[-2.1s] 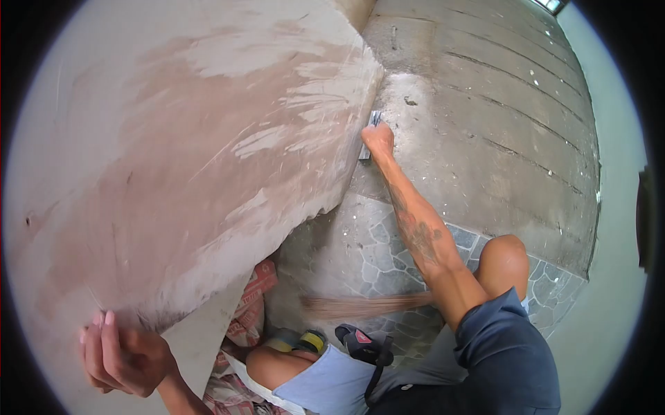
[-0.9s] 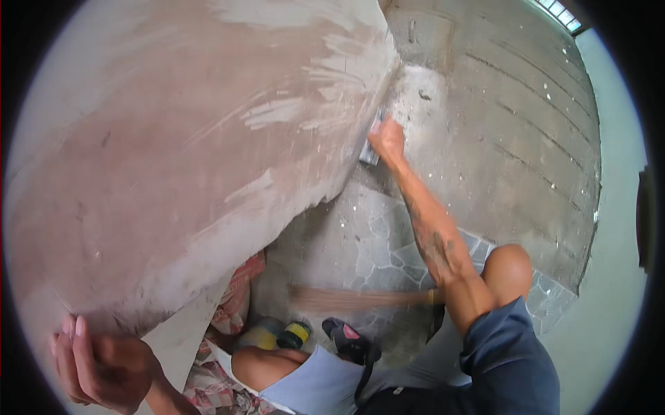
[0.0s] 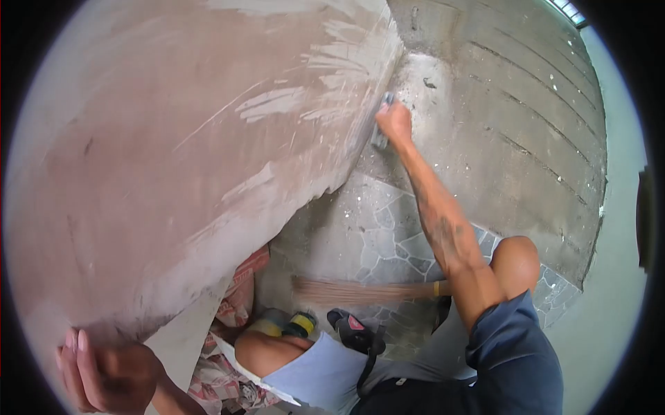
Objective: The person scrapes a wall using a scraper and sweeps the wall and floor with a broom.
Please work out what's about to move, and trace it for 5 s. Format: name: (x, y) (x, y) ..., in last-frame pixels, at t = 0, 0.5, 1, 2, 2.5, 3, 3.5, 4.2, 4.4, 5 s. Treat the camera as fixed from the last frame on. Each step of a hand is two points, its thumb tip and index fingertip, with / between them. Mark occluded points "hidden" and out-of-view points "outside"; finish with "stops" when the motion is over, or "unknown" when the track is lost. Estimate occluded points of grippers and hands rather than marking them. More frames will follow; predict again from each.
flat metal scraper blade: (382, 121) (383, 128) (383, 126) (381, 124) (382, 122) (362, 155) (362, 156) (357, 161) (354, 173) (337, 209)
left hand: (87, 354)/(74, 343) (87, 351)/(73, 338) (85, 352)/(72, 339) (75, 340)/(72, 331) (77, 344)/(73, 334) (75, 340)/(72, 328) (73, 336)/(73, 327) (72, 330)/(73, 320) (72, 330)/(76, 318) (71, 342)/(70, 330)
right hand: (382, 105)/(386, 105) (383, 109)/(387, 112) (384, 106)/(389, 105) (383, 107)/(388, 106) (381, 106)/(387, 106) (366, 141)/(372, 136) (366, 136)/(370, 135) (358, 146)/(358, 151) (352, 166)/(355, 165) (345, 190)/(348, 183)

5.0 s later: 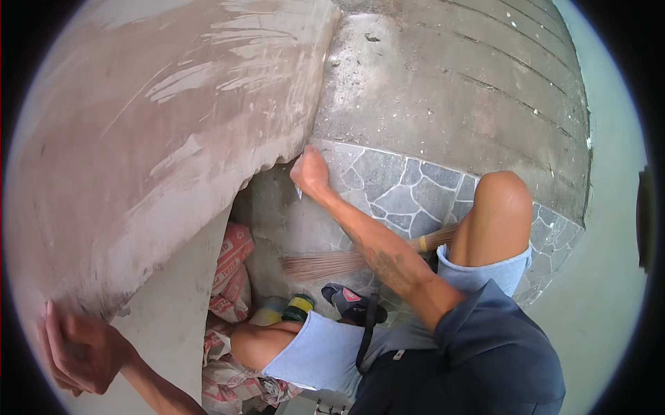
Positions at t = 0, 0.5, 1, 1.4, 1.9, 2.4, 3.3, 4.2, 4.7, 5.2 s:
flat metal scraper blade: (300, 178) (301, 175) (301, 177) (302, 172) (301, 173) (329, 185) (269, 296) (290, 378) (331, 382) (361, 380)
brown stick broom: (364, 259) (364, 259) (364, 259) (364, 259) (364, 259) (364, 259) (364, 259) (357, 241) (317, 253) (337, 252)
left hand: (47, 316)/(47, 308) (49, 316)/(47, 311) (52, 313)/(44, 308) (46, 307)/(45, 303) (48, 314)/(48, 300) (49, 307)/(51, 299) (271, 299)/(261, 287) (295, 369)/(286, 362) (327, 374)/(322, 368) (351, 370)/(349, 365)
right hand: (303, 158)/(306, 151) (303, 162)/(306, 155) (304, 162)/(307, 156) (301, 166)/(304, 159) (303, 155)/(306, 150) (324, 174)/(335, 165) (371, 250)/(364, 242) (378, 295)/(390, 281) (327, 293)/(340, 281) (355, 302)/(363, 286)

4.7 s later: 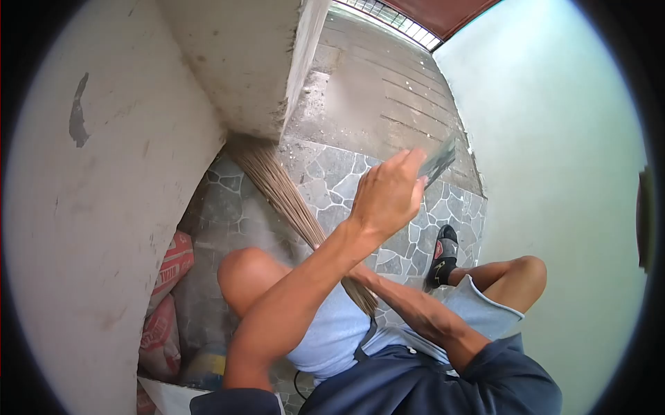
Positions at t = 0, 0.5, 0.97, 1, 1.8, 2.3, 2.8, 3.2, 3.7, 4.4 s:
flat metal scraper blade: (436, 166) (445, 183) (441, 184) (443, 184) (443, 186) (445, 179) (451, 200) (434, 191) (434, 228) (386, 247)
brown stick broom: (299, 218) (317, 218) (311, 225) (306, 227) (373, 175) (381, 160) (415, 205) (403, 132) (425, 92) (447, 71)
left hand: (423, 184)/(420, 168) (429, 198)/(428, 183) (425, 200)/(425, 186) (426, 200)/(427, 185) (425, 203)/(425, 189) (428, 195)/(427, 182) (428, 216)/(432, 201) (427, 205)/(428, 193) (434, 247)/(430, 238) (388, 260)/(379, 264)
right hand: (319, 255)/(323, 248) (345, 264)/(345, 253) (353, 275)/(354, 262) (350, 274)/(350, 262) (409, 216)/(413, 206) (421, 198)/(428, 194) (454, 206)/(460, 191) (447, 155)/(453, 149) (441, 105)/(450, 113) (453, 88)/(454, 97)

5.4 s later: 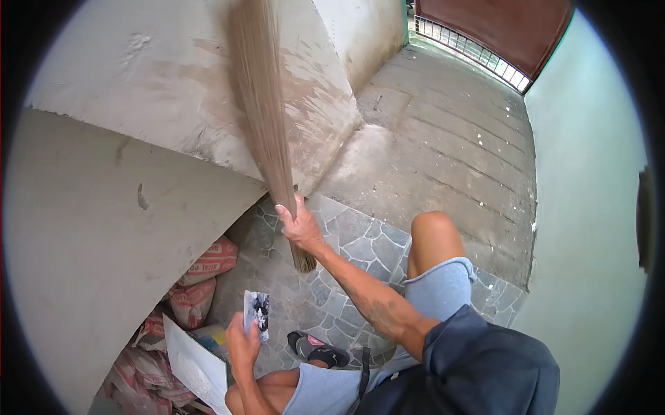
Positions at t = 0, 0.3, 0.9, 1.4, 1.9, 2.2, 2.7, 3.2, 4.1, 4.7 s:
flat metal scraper blade: (257, 315) (257, 331) (271, 287) (209, 264) (182, 276) (182, 281) (185, 279) (189, 283) (188, 286) (192, 280)
brown stick broom: (270, 140) (337, 189) (370, 194) (342, 301) (299, 278) (317, 262) (292, 283) (283, 291) (295, 320) (327, 287)
left hand: (255, 323)/(249, 323) (256, 338)/(249, 338) (265, 292)/(260, 287) (211, 271)/(209, 271) (185, 280)/(184, 281) (186, 287)/(184, 287) (191, 285)/(189, 284) (192, 289)/(188, 285) (191, 292)/(187, 288) (194, 285)/(192, 283)
right hand: (284, 206)/(292, 203) (329, 207)/(327, 218) (366, 196)/(366, 210) (354, 339)/(376, 341) (305, 290)/(327, 286) (322, 271)/(343, 266) (298, 298)/(319, 296) (287, 294)/(293, 306) (318, 346)/(335, 336) (334, 329)/(355, 321)

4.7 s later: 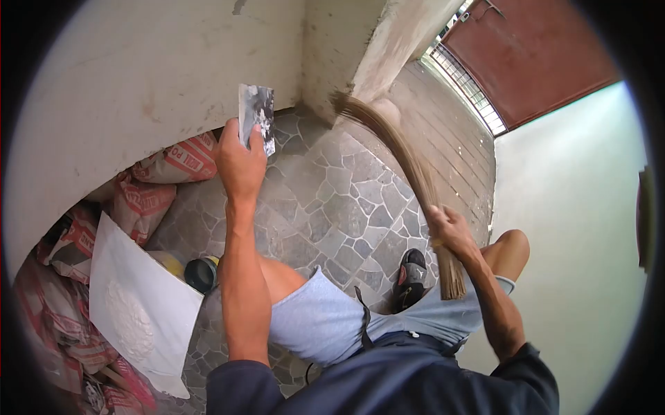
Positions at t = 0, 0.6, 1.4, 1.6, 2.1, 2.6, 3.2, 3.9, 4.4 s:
flat metal scraper blade: (257, 119) (258, 116) (251, 117) (251, 121) (251, 120) (258, 119) (259, 119) (275, 112) (277, 109)
brown stick broom: (419, 182) (417, 220) (386, 238) (443, 197) (398, 221) (368, 230) (385, 210) (462, 177) (469, 181)
left hand: (255, 127)/(246, 127) (260, 124)/(251, 126) (252, 124)/(243, 124) (252, 127)/(242, 128) (251, 125)/(242, 126) (258, 126)/(249, 125) (259, 125)/(249, 124) (273, 119)/(265, 116) (276, 117)/(266, 121)
right hand: (428, 222)/(427, 226) (431, 260)/(429, 246) (421, 279)/(419, 255) (438, 238)/(436, 229) (414, 250)/(411, 247) (387, 251)/(385, 246) (383, 231)/(387, 229) (462, 213)/(465, 211) (462, 200)/(466, 206)

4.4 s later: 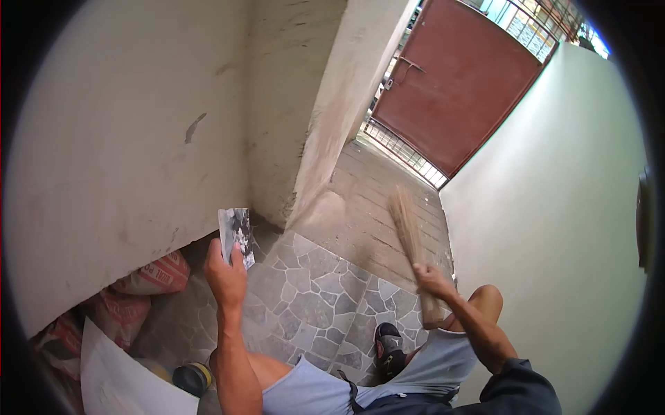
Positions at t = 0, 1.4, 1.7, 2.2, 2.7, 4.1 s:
flat metal scraper blade: (236, 238) (222, 304) (263, 343) (318, 225) (338, 222) (358, 324)
brown stick broom: (415, 252) (369, 172) (375, 223) (390, 235) (365, 296) (312, 242)
left hand: (236, 245)/(229, 248) (229, 311)/(221, 315) (267, 345)/(259, 350) (322, 234)/(307, 230) (335, 230)/(331, 227) (347, 331)/(351, 323)
right hand: (412, 272)/(418, 274) (406, 214)/(408, 197) (419, 223)/(418, 209) (420, 243)/(423, 232) (393, 302)/(390, 289) (322, 228)/(316, 226)

